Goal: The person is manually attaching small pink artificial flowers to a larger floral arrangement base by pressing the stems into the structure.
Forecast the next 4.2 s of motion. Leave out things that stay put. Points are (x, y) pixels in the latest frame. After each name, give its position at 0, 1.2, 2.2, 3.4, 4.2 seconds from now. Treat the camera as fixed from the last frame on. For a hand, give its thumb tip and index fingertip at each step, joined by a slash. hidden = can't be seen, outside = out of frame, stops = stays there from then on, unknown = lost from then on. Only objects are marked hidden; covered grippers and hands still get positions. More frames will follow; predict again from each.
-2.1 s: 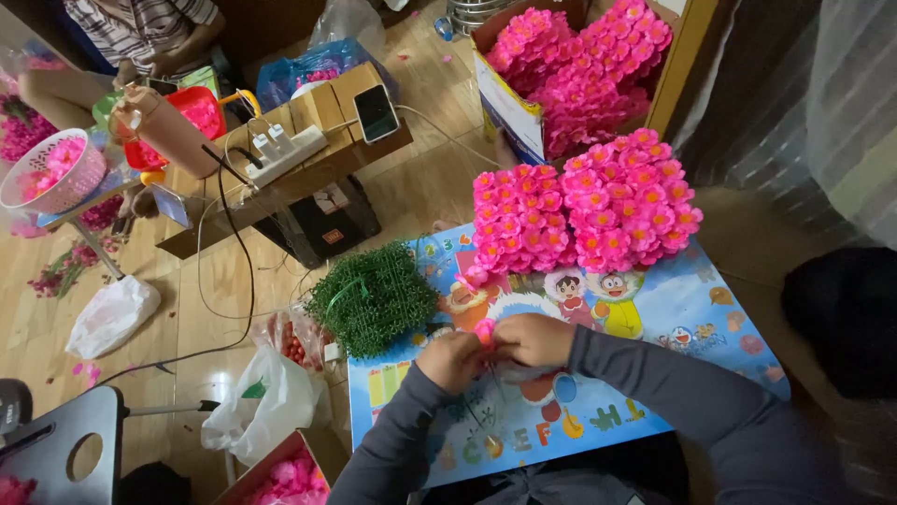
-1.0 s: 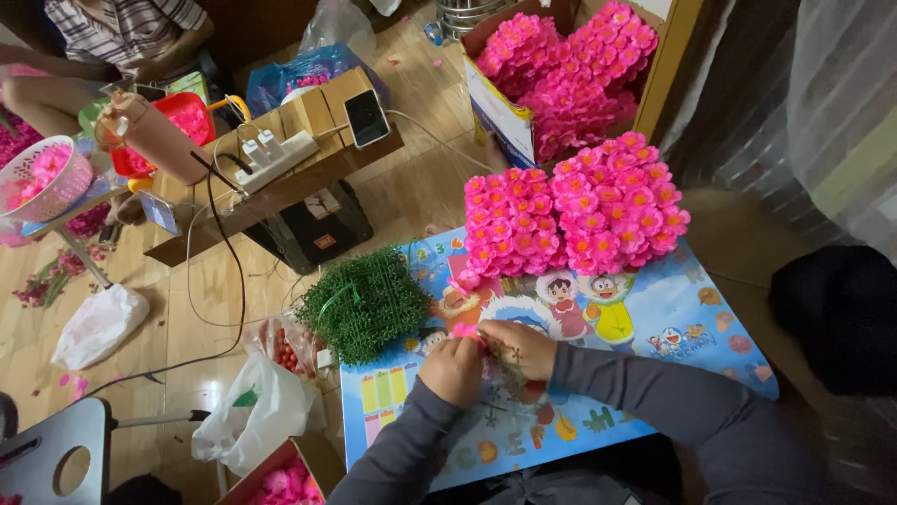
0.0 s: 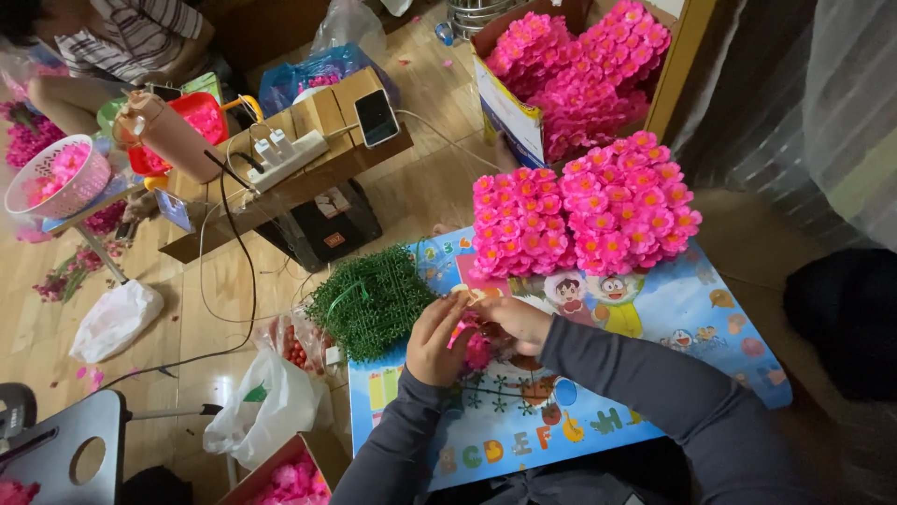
green plastic grid with pink flowers: (498, 373) (498, 373) (498, 376) (503, 385) (501, 391)
small pink flower: (464, 320) (463, 332) (486, 331) (489, 340) hidden
left hand: (477, 320)/(466, 303) (495, 341)/(472, 301) (475, 345)/(476, 344) (486, 352)/(486, 351) (482, 360)/(487, 358)
right hand: (463, 308)/(463, 314) (463, 333)/(469, 335) (508, 350)/(503, 324) (495, 362)/(507, 363) (489, 356)/(495, 358)

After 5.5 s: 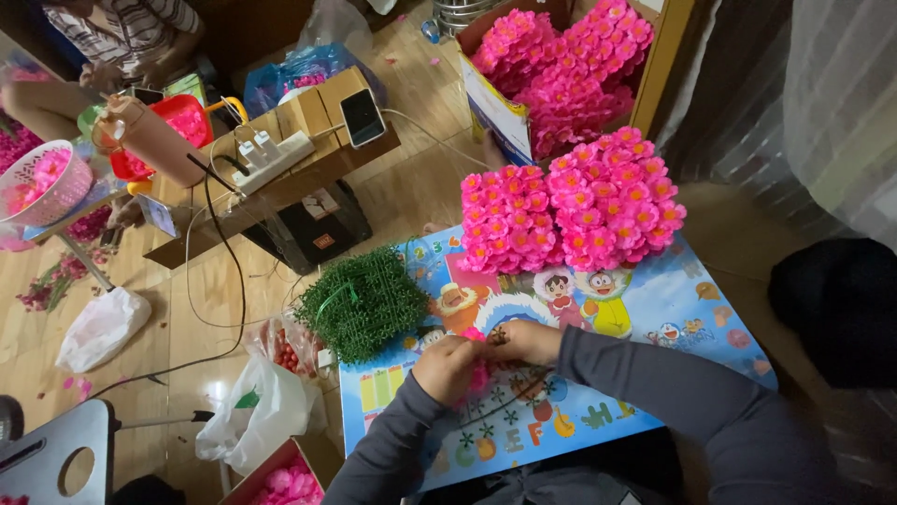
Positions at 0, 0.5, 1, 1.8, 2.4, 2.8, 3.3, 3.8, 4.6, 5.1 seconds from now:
green plastic grid with pink flowers: (498, 387) (491, 377) (493, 386) (474, 361) (474, 367) (474, 367) (474, 367) (473, 364) (476, 367) (474, 356)
small pink flower: hidden hidden hidden (453, 263) (454, 318) (458, 326) (457, 326) hidden hidden hidden
left hand: (478, 356)/(492, 350) (467, 346)/(467, 324) (467, 358)/(477, 339) (455, 330)/(446, 313) (447, 325)/(439, 322) (459, 331)/(449, 322) (462, 329)/(448, 314) (452, 328)/(446, 321) (456, 333)/(455, 328) (465, 330)/(462, 335)
right hand: (483, 358)/(487, 364) (478, 338)/(471, 348) (480, 364)/(481, 364) (454, 263)/(458, 263) (467, 301)/(460, 305) (459, 322)/(468, 339) (466, 318)/(472, 327) (481, 325)/(477, 305) (466, 337)/(462, 319) (465, 334)/(461, 321)

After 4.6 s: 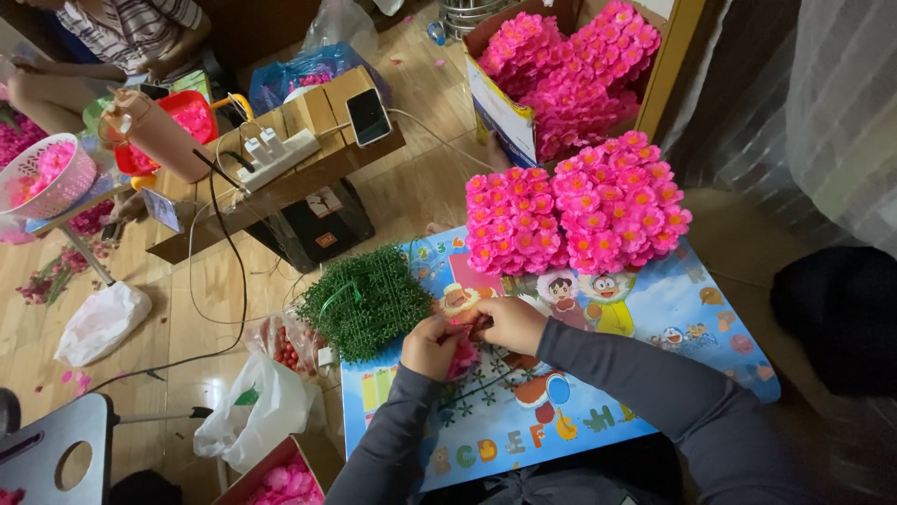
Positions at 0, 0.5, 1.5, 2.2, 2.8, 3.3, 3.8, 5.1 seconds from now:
green plastic grid with pink flowers: (479, 370) (478, 360) (480, 356) (481, 359) (473, 328) (473, 328) (457, 351) (458, 395)
left hand: (459, 336)/(459, 331) (469, 333)/(466, 338) (459, 332)/(462, 337) (463, 336)/(451, 340) (458, 323)/(447, 309) (498, 369)/(475, 315) (276, 419)/(275, 411) (415, 355)/(412, 337)
right hand: (470, 340)/(466, 322) (469, 337)/(465, 324) (467, 324)/(468, 320) (479, 332)/(467, 330) (506, 285)/(501, 289) (480, 343)/(462, 304) (471, 372)/(447, 327) (468, 417)/(438, 381)

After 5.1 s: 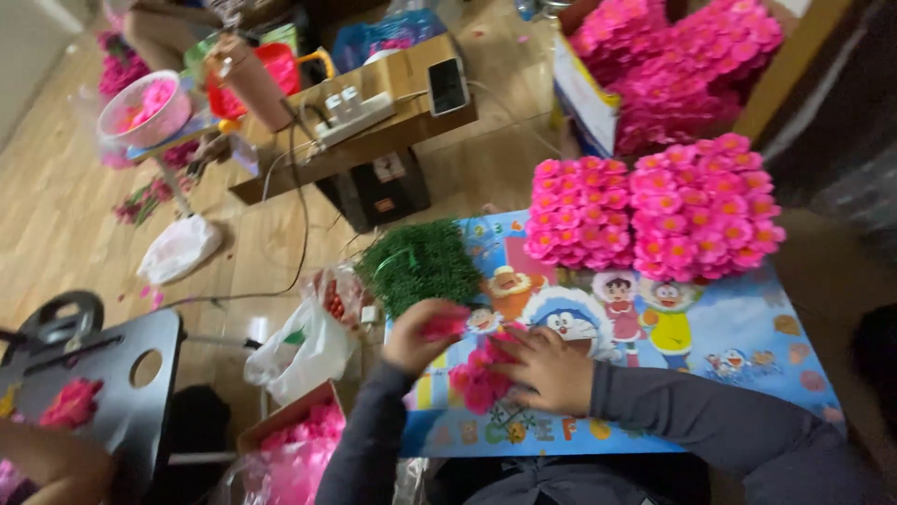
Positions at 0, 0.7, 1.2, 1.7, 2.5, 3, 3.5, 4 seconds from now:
green plastic grid with pink flowers: (498, 379) (521, 381) (521, 381) (521, 381) (521, 381) (518, 380) (524, 372) (524, 369)
handful of loose pink flowers: (443, 327) (533, 290) (528, 292) (539, 291) stops
left hand: (463, 333)/(462, 314) (539, 318)/(527, 278) (527, 297)/(523, 286) (533, 311)/(530, 299) (528, 314)/(529, 305) (521, 323)/(531, 320) (520, 320)/(526, 312) (519, 315)/(527, 310)
right hand: (505, 402)/(481, 361) (553, 291)/(548, 279) (550, 283)/(542, 277) (531, 322)/(528, 322) (530, 307)/(537, 311) (543, 337)/(551, 325) (545, 335)/(536, 311) (543, 334)/(535, 307)

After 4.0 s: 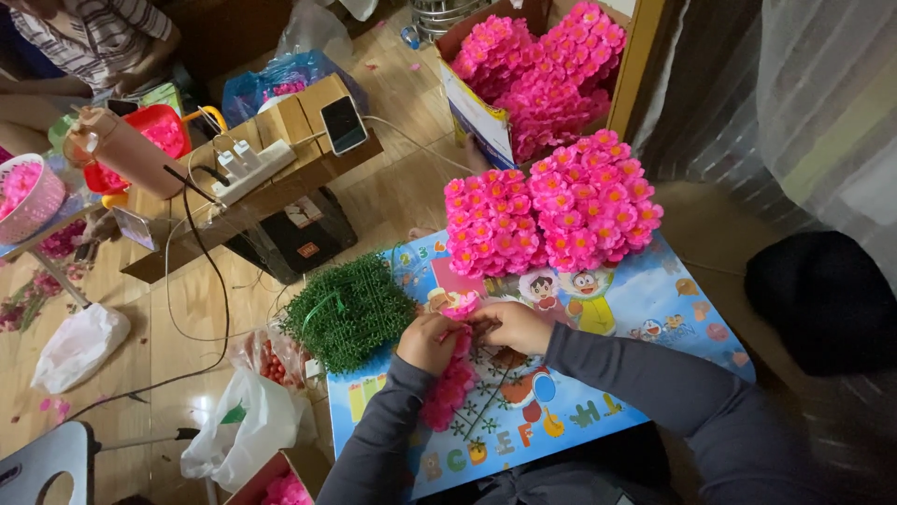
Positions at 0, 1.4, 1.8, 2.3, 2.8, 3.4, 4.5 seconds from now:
left hand: (455, 331)/(461, 325) (436, 332)/(435, 314) (428, 325)/(429, 309) (465, 345)/(457, 323) (484, 352)/(455, 305) (467, 327)/(457, 316) (479, 337)/(467, 328)
right hand: (480, 344)/(467, 320) (486, 342)/(479, 322) (476, 319)/(473, 303) (472, 326)/(470, 330) (470, 318)/(473, 328) (473, 310)/(478, 310) (470, 328)/(478, 329)

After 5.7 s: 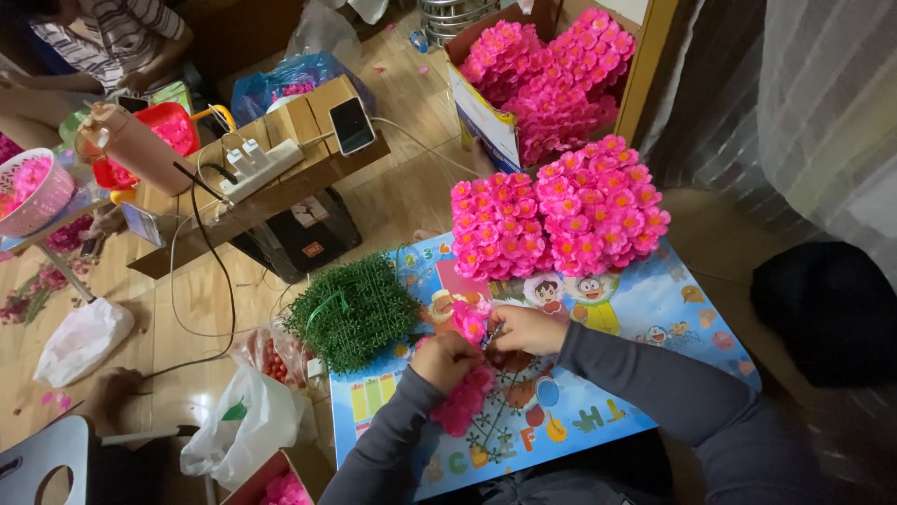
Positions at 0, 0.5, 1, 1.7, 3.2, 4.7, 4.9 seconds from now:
small pink flower: (422, 345) (422, 345) (422, 345) (422, 345) (430, 337) (470, 336) (473, 332)
left hand: (476, 361)/(479, 357) (471, 358)/(475, 352) (476, 362)/(476, 357) (487, 374)/(480, 370) (424, 332)/(424, 320) (508, 369)/(476, 306) (479, 340)/(468, 323)
right hand: (495, 348)/(488, 334) (491, 354)/(480, 333) (493, 370)/(494, 368) (492, 378)/(493, 373) (510, 348)/(504, 339) (474, 339)/(485, 338) (482, 326)/(486, 326)

